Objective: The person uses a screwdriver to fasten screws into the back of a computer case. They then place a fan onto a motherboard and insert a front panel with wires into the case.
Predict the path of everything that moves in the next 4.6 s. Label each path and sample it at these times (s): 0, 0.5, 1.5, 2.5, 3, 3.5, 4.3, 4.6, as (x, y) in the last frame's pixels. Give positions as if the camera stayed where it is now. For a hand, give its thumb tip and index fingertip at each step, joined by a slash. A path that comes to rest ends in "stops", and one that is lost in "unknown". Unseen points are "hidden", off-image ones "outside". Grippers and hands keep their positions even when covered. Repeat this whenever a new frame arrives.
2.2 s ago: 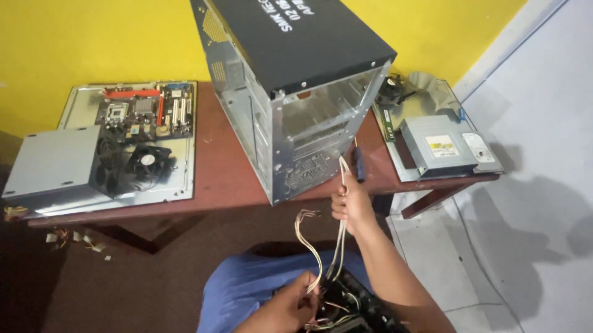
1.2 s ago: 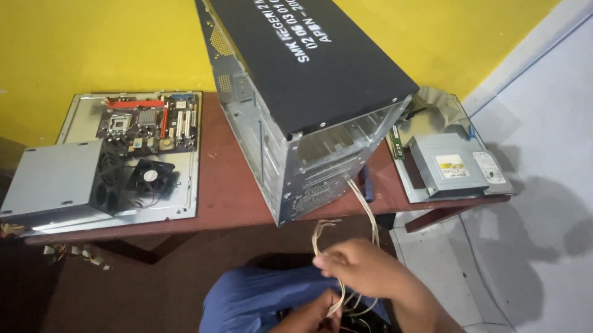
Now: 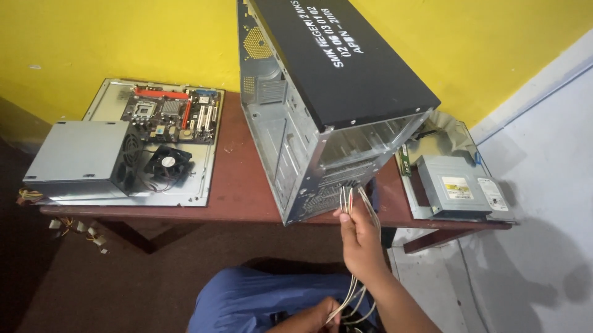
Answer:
right hand: (343, 218)/(334, 216) (338, 219)/(329, 224) (369, 199)/(354, 189) (340, 200)/(331, 196) (339, 201)/(331, 202) (342, 200)/(334, 208) (348, 188)/(350, 201) (351, 184)/(341, 193)

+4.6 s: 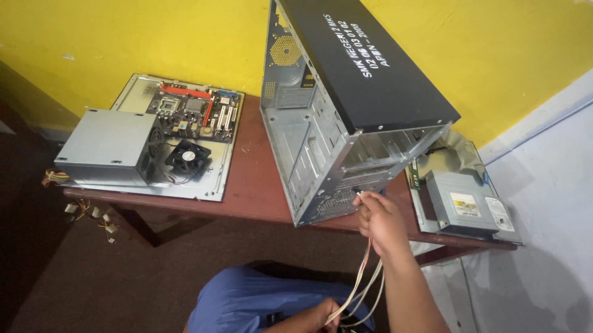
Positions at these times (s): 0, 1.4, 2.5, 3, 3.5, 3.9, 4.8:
black and silver computer front panel with wires: (350, 326) (346, 326) hidden (369, 331) outside outside outside
left hand: (334, 320)/(338, 322) (326, 318)/(328, 309) (334, 295)/(330, 282) (361, 246)/(358, 272) (344, 199)/(348, 218) (351, 197)/(364, 208) (367, 208)/(377, 222)
right hand: (365, 194)/(355, 202) (354, 204)/(345, 205) unknown

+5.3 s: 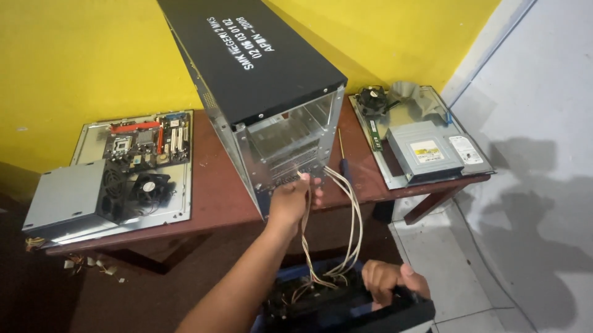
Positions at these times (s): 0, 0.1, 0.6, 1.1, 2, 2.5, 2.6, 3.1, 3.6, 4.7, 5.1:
black and silver computer front panel with wires: (345, 307) (349, 305) (356, 295) (366, 286) (363, 279) (383, 277) (378, 281) (380, 276) (367, 276) (383, 264) (354, 197)
left hand: (304, 175)/(319, 185) (304, 179)/(320, 189) (309, 195)/(320, 196) (294, 205)/(335, 222) (300, 178)/(334, 171) (311, 191)/(318, 195) (305, 184)/(315, 190) (302, 216)/(316, 224) (294, 196)/(309, 202) (317, 191)/(339, 194) (271, 220)/(302, 202)
right hand: (404, 277)/(387, 301) (411, 272)/(393, 304) (404, 237)/(392, 275) (407, 228)/(397, 266) (415, 230)/(398, 262) (447, 226)/(430, 261) (443, 229)/(420, 269) (445, 220)/(426, 258) (418, 225)/(402, 254) (446, 217)/(417, 245) (433, 155)/(421, 157)

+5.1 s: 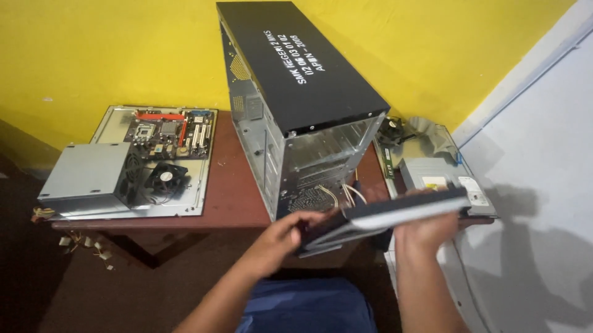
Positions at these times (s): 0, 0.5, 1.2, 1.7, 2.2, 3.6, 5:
black and silver computer front panel with wires: (375, 222) (377, 275) (380, 268) (371, 265) (370, 269) (374, 265) (364, 269)
left hand: (300, 232)/(324, 219) (312, 286)/(314, 268) (309, 295)/(318, 274) (317, 304)/(326, 284) (311, 303)/(316, 284) (301, 289)/(307, 276) (296, 283)/(300, 270)
right hand: (451, 194)/(441, 194) (357, 200)/(355, 196) (347, 199)/(355, 197) (328, 207)/(326, 218) (311, 202)/(322, 217) (309, 231)/(307, 238) (322, 199)/(315, 196)

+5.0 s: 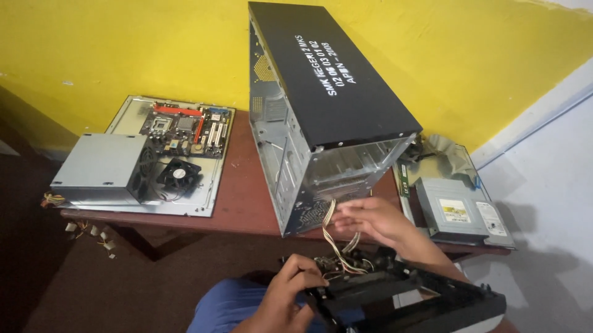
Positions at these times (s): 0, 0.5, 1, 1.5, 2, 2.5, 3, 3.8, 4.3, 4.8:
black and silver computer front panel with wires: (394, 294) (398, 251) (378, 222) (366, 203) (351, 187) (348, 194) stops
left hand: (319, 300)/(325, 287) (325, 267)/(327, 248) (324, 249)/(320, 230) (332, 230)/(314, 208) (326, 212)/(289, 187) (342, 171)/(327, 125) (345, 168)/(326, 121) (319, 252)/(277, 191) (308, 253)/(284, 218) (308, 252)/(282, 216)
right hand: (348, 212)/(338, 207) (396, 231)/(372, 214) (361, 225)/(368, 201) (355, 227)/(369, 208) (347, 213)/(369, 189) (348, 213)/(376, 184) (414, 116)/(385, 116) (377, 207)/(368, 192) (369, 218)/(353, 203) (370, 216)/(348, 206)

